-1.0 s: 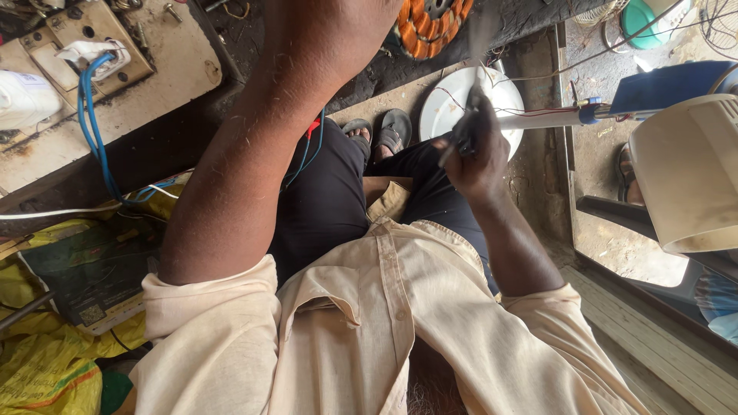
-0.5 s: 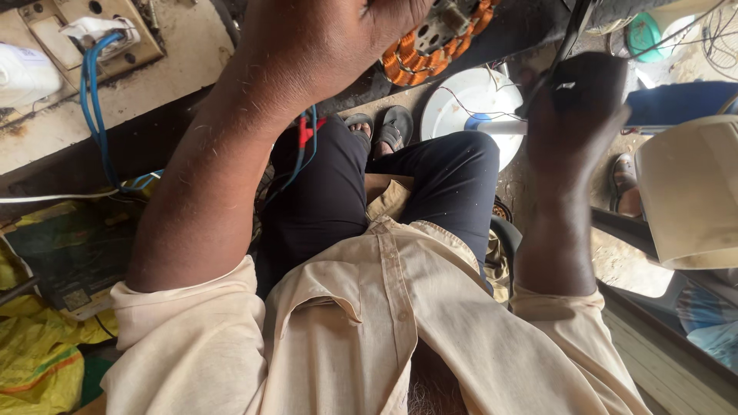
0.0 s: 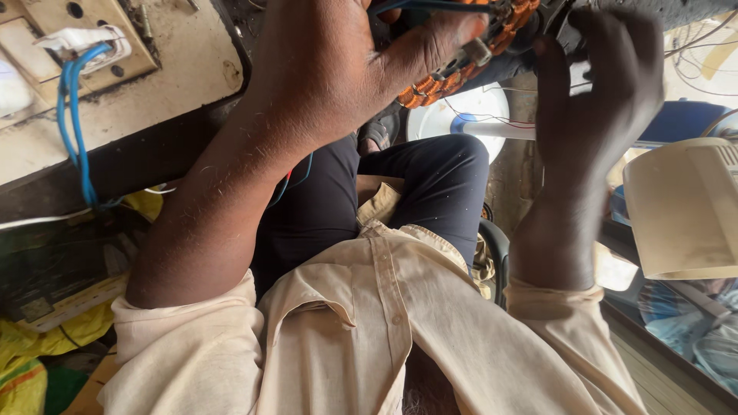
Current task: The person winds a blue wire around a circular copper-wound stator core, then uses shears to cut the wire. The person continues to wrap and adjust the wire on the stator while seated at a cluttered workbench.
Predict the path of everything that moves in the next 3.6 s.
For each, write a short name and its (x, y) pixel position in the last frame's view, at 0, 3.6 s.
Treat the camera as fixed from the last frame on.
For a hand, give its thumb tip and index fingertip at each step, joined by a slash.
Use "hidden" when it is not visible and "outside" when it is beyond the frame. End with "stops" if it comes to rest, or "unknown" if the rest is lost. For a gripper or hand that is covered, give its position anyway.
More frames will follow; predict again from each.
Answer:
black-handled shears: (551, 25) (563, 56)
blue wire with red clips: (302, 175) (275, 208)
left hand: (464, 31)/(423, 14) (443, 61)/(380, 35)
right hand: (545, 56)/(565, 45) (452, 122)/(467, 109)

